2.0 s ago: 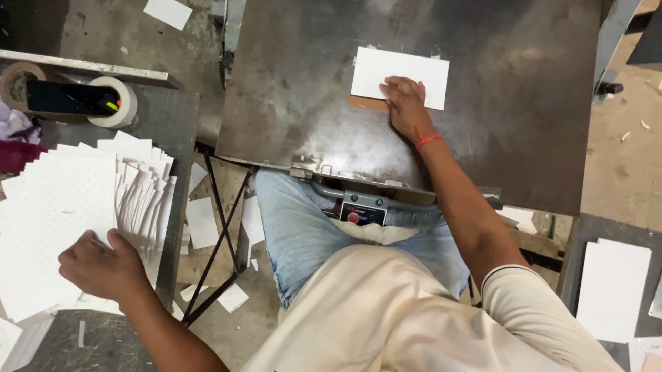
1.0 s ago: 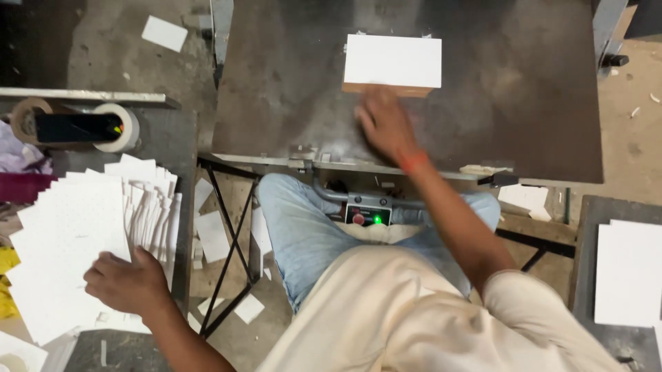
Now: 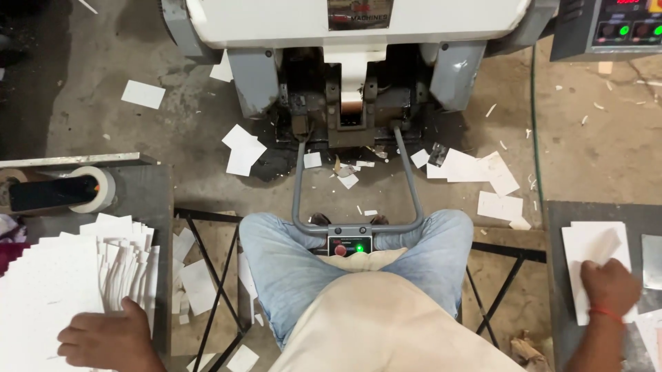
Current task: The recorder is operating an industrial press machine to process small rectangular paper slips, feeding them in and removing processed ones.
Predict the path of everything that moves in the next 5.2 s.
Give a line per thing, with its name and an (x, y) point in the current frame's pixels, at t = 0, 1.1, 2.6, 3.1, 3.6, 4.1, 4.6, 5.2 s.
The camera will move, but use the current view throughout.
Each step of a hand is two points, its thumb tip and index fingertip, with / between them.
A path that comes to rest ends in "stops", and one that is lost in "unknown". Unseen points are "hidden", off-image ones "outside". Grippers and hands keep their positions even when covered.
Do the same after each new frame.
white paper slip: (348, 91) (348, 91) (55, 274) (61, 272) (61, 290) stops
white paper slip: (602, 267) (604, 272) (335, 104) (336, 105) (342, 104) hidden hidden hidden
white paper slip: hidden hidden (592, 264) (592, 264) (592, 264) (592, 264) (609, 265) (621, 281)
left hand: (126, 309)/(91, 335) (304, 76)/(311, 79) (99, 312)/(87, 308) (107, 313)/(93, 309) (125, 295)/(99, 304) (139, 294)/(96, 310) (148, 304)/(106, 323) (176, 262)/(164, 264)
right hand: (584, 267)/(591, 275) (574, 268)/(590, 265) (347, 127)/(337, 120) (345, 124)/(348, 111) (334, 121)/(341, 109) (605, 229)/(621, 228) (582, 263)/(609, 271) (590, 299)/(607, 298)

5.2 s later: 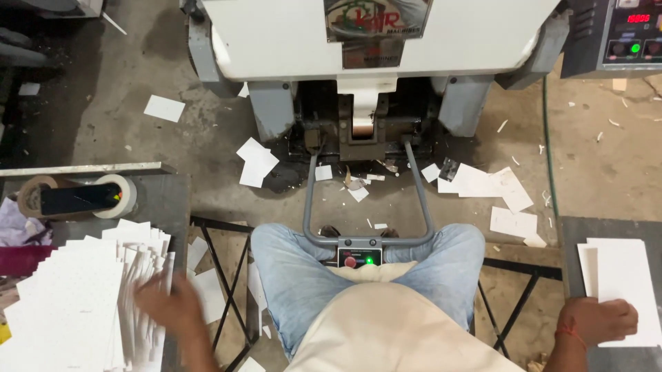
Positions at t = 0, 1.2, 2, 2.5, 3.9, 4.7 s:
white paper slip: hidden (346, 112) (79, 290) (68, 287) (71, 310) (71, 310)
white paper slip: (625, 292) (572, 187) (345, 115) (344, 115) hidden hidden
white paper slip: hidden hidden (572, 260) (572, 260) (614, 283) (611, 274)
left hand: (179, 273)/(167, 275) (317, 117)/(313, 118) (90, 340)/(62, 339) (72, 308)/(45, 298) (259, 215)/(263, 214) (288, 223)/(287, 222)
right hand: (594, 310)/(611, 309) (579, 215)/(576, 205) (358, 137)/(352, 133) (349, 134)/(350, 131) (572, 274)/(593, 286) (576, 282)/(589, 278)

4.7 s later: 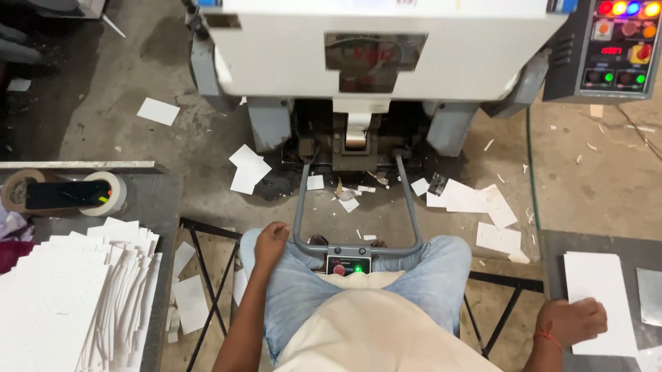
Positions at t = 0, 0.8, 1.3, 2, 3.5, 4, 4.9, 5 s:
white paper slip: hidden (358, 129) (191, 160) (54, 270) (53, 288) stops
white paper slip: (602, 304) (599, 287) (416, 152) (330, 120) hidden hidden (357, 49) (357, 49)
left hand: (285, 228)/(284, 227) (322, 121)/(320, 128) (163, 212)/(134, 215) (73, 317)/(59, 319) (114, 296)/(95, 301) (304, 229)/(302, 220) (309, 164)/(312, 161) (311, 124)/(316, 126)
right hand: (568, 311)/(580, 308) (603, 315)/(599, 299) (430, 177)/(420, 165) (351, 149)/(344, 141) (576, 263)/(605, 283) (566, 294)/(592, 306) (569, 320)/(583, 319) (570, 318)/(584, 319)

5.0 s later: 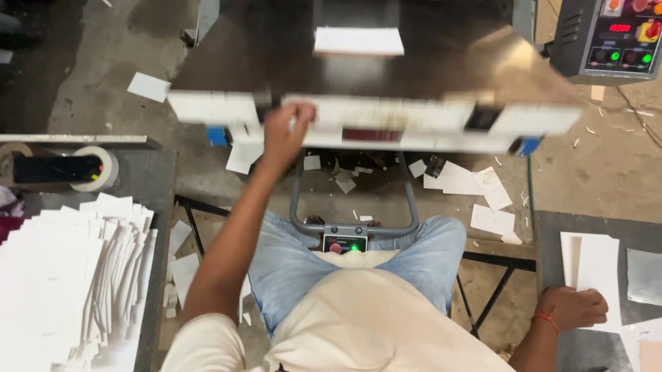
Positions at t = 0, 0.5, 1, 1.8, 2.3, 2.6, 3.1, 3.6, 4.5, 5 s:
white paper slip: (359, 40) (348, 110) (154, 163) (59, 266) (62, 268) (46, 284) stops
white paper slip: (598, 281) (607, 246) (394, 129) (347, 110) (349, 112) (348, 108) (349, 17) hidden hidden (347, 103)
white paper slip: hidden hidden (582, 272) (582, 272) (582, 272) (582, 272) (582, 272) (582, 272) (580, 274) (600, 261)
left hand: (308, 110)/(313, 111) (314, 102)/(315, 107) (131, 214)/(84, 211) (89, 300)/(77, 297) (98, 299)/(86, 298) (104, 291)/(85, 297) (101, 307)/(84, 317) (104, 305)/(83, 317) (341, 230)/(345, 225) (308, 94)/(308, 102)
right hand: (571, 296)/(585, 296) (594, 274)/(589, 264) (406, 155)/(395, 146) (354, 128)/(349, 127) (341, 129)/(351, 128) (338, 122)/(344, 116) (586, 245)/(612, 266) (587, 292)/(608, 299) (561, 295)/(565, 299) (598, 299)/(598, 287)

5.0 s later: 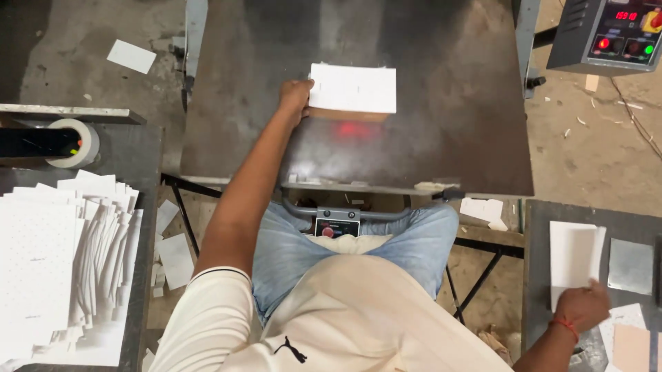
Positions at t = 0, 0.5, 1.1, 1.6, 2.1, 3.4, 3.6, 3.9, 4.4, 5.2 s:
white paper slip: (353, 89) (239, 104) (40, 253) (49, 248) (44, 255) (53, 258) stops
white paper slip: (597, 260) (404, 119) (337, 92) (340, 89) (340, 94) hidden hidden hidden (358, 32) (298, 103)
white paper slip: hidden (569, 272) (569, 272) (569, 272) (569, 272) (569, 272) (569, 272) (569, 272) (560, 266) (432, 122)
left hand: (312, 77)/(311, 86) (209, 147)/(202, 143) (47, 315)/(37, 307) (67, 287)/(60, 285) (80, 283)/(65, 286) (313, 204)/(314, 203) (310, 209)/(310, 208) (312, 213)/(312, 210) (326, 145)/(330, 145) (256, 128)/(256, 123)
right hand: (587, 295)/(587, 284) (432, 151)/(420, 137) (359, 119)/(350, 112) (347, 115)/(353, 109) (345, 107)/(357, 99) (577, 283)/(599, 290) (552, 272)/(600, 288) (520, 267)/(564, 277) (540, 278)/(552, 279) (438, 145)/(432, 134)

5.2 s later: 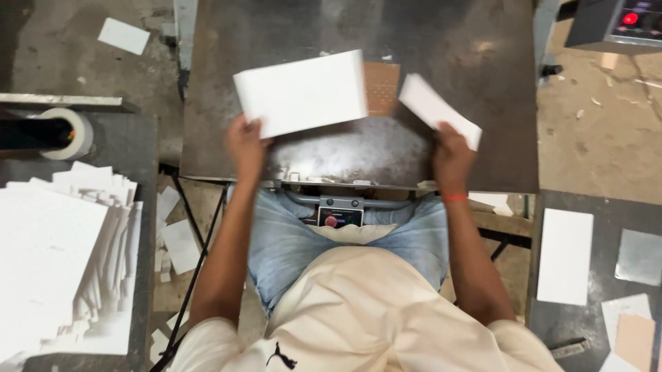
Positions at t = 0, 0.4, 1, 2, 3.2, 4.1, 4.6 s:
white paper slip: (301, 93) (36, 260) (47, 249) (44, 261) stops
white paper slip: (441, 112) (353, 87) (354, 81) (352, 17) hidden (350, 78) (265, 61)
white paper slip: (565, 256) (565, 256) (565, 256) (565, 256) (574, 271) (542, 246) (482, 103)
left hand: (257, 119)/(257, 114) (26, 316)/(7, 311) (81, 271)/(68, 269) (99, 276)/(87, 287) (336, 207)/(336, 205) (310, 63)/(309, 70) (225, 90)/(226, 90)
right hand: (447, 136)/(441, 124) (360, 110)/(347, 99) (354, 99)/(351, 92) (577, 167)/(591, 163) (540, 266)/(553, 268) (547, 257)/(556, 259) (495, 142)/(492, 125)

